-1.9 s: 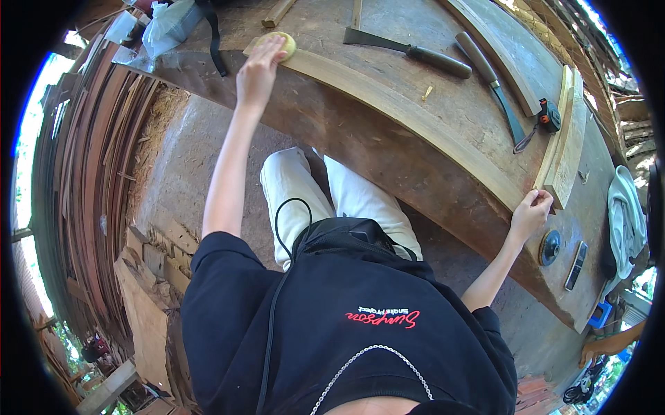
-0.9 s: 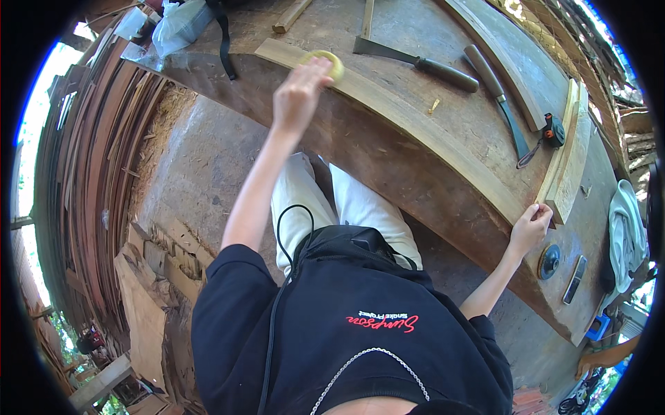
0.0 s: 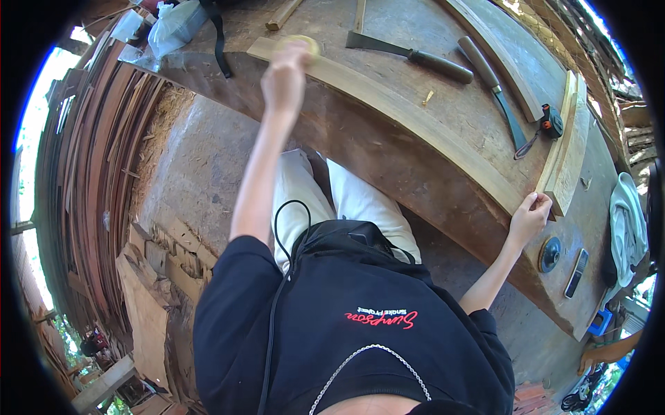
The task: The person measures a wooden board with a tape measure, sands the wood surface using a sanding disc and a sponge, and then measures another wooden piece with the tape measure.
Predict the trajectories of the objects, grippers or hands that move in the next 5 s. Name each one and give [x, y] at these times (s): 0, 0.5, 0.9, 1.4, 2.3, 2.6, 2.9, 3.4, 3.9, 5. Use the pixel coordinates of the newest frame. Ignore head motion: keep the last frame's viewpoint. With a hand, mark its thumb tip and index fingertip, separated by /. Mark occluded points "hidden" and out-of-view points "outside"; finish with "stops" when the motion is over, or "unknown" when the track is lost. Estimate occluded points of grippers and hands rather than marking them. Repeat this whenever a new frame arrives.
round yellow sanding disc: [298, 50] [363, 87] [265, 38] [353, 66] [282, 44] [353, 70] [358, 75] [380, 93] [276, 44] [321, 56]
left hand: [306, 59]/[311, 55] [376, 101]/[379, 94] [275, 39]/[275, 35] [354, 78]/[362, 68] [294, 49]/[297, 47] [367, 82]/[363, 70] [360, 89]/[367, 86] [390, 101]/[385, 85] [291, 47]/[290, 41] [345, 65]/[329, 52]

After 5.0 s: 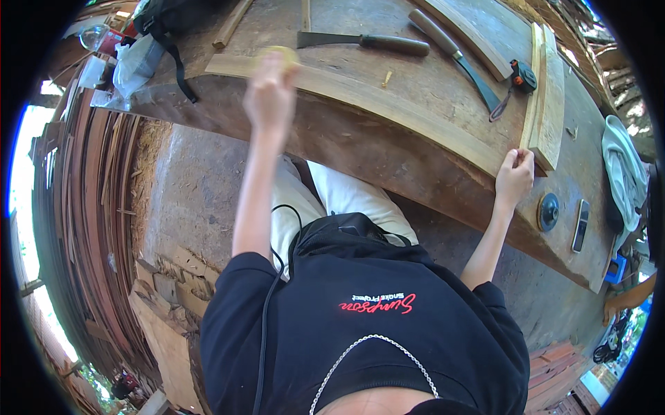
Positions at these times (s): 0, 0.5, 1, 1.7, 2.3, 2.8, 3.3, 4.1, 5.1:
round yellow sanding disc: [276, 62] [385, 97] [312, 70] [346, 79] hidden hidden [356, 78] [331, 87] [511, 136]
left hand: [300, 65]/[284, 55] [407, 109]/[396, 87] [331, 77]/[320, 62] [295, 73]/[297, 57] [296, 74]/[297, 58] [194, 184]/[212, 170] [223, 133]/[226, 121] [284, 84]/[283, 73] [274, 76]/[275, 65]
right hand: [516, 151]/[519, 154] [515, 147]/[518, 151] [515, 142]/[517, 145] [318, 89]/[324, 60] [337, 75]/[342, 53] [333, 71]/[338, 50] [337, 84]/[338, 60] [312, 101]/[311, 77] [508, 138]/[514, 122]

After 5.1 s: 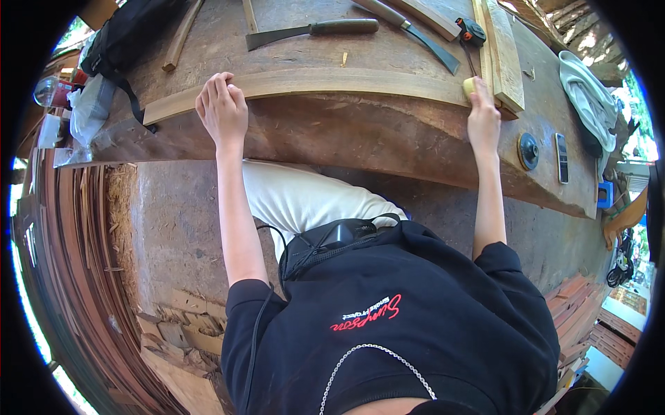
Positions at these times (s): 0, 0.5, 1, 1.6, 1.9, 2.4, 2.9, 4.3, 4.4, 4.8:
round yellow sanding disc: [473, 89] [343, 84] [470, 77] [431, 93] [377, 77] [459, 85] [444, 82] [352, 72] [319, 74] [426, 81]
long thin wooden plank: [326, 80] [325, 80] [327, 80] [321, 81] [318, 78] [321, 75] [320, 80] [318, 82] [322, 80] [306, 83]
left hand: [229, 86]/[227, 76] [230, 90]/[227, 78] [233, 87]/[230, 78] [232, 88]/[230, 79] [233, 88]/[232, 79] [234, 92]/[233, 80] [233, 94]/[233, 82] [239, 85]/[238, 73] [242, 82]/[242, 71] [238, 83]/[237, 74]
right hand: [470, 91]/[473, 75] [341, 94]/[326, 79] [467, 82]/[464, 71] [425, 103]/[416, 86] [375, 86]/[365, 70] [449, 86]/[444, 76] [436, 86]/[427, 76] [349, 84]/[338, 69] [320, 86]/[307, 72] [410, 86]/[406, 72]

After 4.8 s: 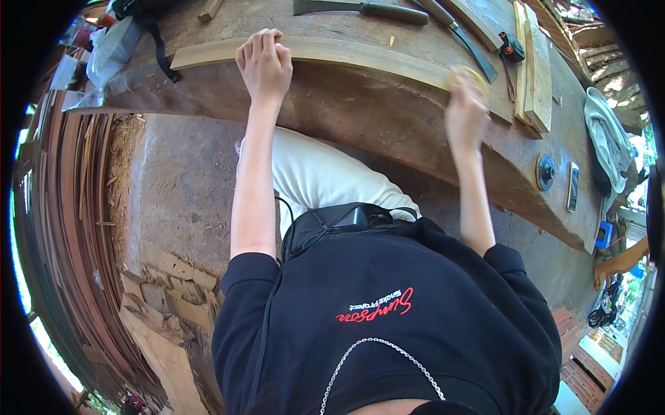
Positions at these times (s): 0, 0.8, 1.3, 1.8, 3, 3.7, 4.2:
round yellow sanding disc: [468, 83] [275, 42] [309, 58] [303, 52] [286, 45] [363, 63] [308, 43]
long thin wooden plank: [357, 54] [355, 60] [352, 62] [350, 55] [350, 63] [341, 57] [350, 58]
left hand: [278, 43]/[279, 34] [286, 44]/[283, 30] [311, 66]/[319, 51] [302, 53]/[310, 48] [301, 49]/[302, 38] [366, 68]/[375, 51] [318, 48]/[321, 43]
right hand: [450, 84]/[449, 70] [438, 68]/[443, 83] [428, 79]/[434, 91] [424, 80]/[430, 92] [424, 76]/[431, 89] [423, 75]/[428, 88] [422, 75]/[426, 87]

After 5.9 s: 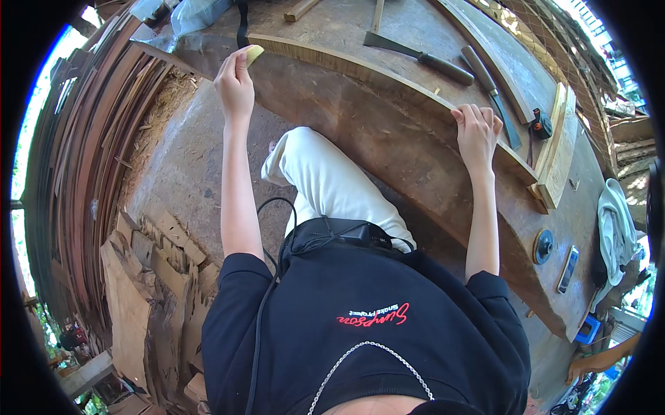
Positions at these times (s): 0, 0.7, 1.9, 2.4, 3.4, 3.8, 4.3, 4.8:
round yellow sanding disc: [251, 55] [393, 89] [275, 48] [291, 48] [312, 62] [325, 49] [353, 65] [312, 43]
long thin wooden plank: [405, 85] [399, 97] [394, 95] [393, 95] [395, 94] [400, 94] [400, 93] [407, 95]
left hand: [242, 52]/[249, 49] [395, 98]/[407, 85] [285, 51]/[288, 46] [298, 53]/[305, 51] [318, 69]/[323, 68] [328, 55]/[335, 49] [361, 71]/[368, 69] [315, 50]/[324, 46]
right hand: [452, 109]/[460, 112] [457, 116]/[462, 123] [432, 132]/[450, 117] [431, 132]/[450, 118] [430, 132]/[450, 117] [437, 132]/[455, 119] stops

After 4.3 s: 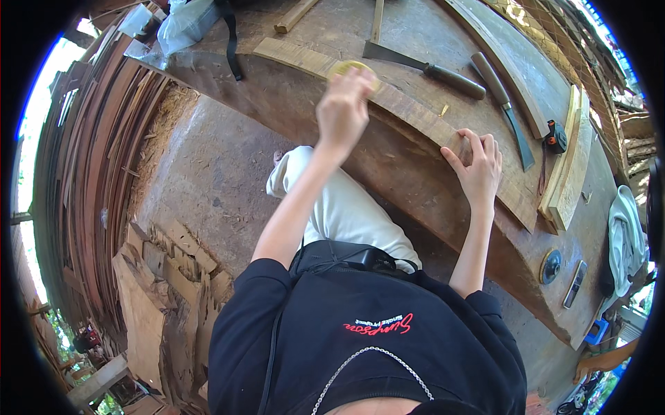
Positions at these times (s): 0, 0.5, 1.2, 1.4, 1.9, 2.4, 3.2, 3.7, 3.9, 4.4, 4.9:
round yellow sanding disc: [352, 80] [308, 55] [398, 109] [450, 145] [432, 119] [513, 188] [470, 141] [523, 190] [431, 115] [494, 163] [479, 160]
long thin wooden plank: [405, 109] [412, 111] [428, 124] [428, 122] [433, 125] [429, 122] [430, 121] [424, 119] [433, 122] [426, 120] [426, 120]
left hand: [361, 86]/[369, 84] [312, 63]/[321, 58] [371, 80]/[376, 73] [368, 80]/[375, 74] [374, 80]/[378, 70] [368, 80]/[371, 70] [373, 82]/[377, 72] stops
right hand: [444, 150]/[464, 135] [445, 151]/[465, 136] [397, 123]/[403, 97] [460, 158]/[457, 142] [441, 135]/[437, 118] [507, 192]/[508, 182] [471, 153]/[470, 141] [518, 193]/[519, 184] [434, 130]/[432, 118] [487, 168]/[488, 156] [479, 168]/[475, 155]

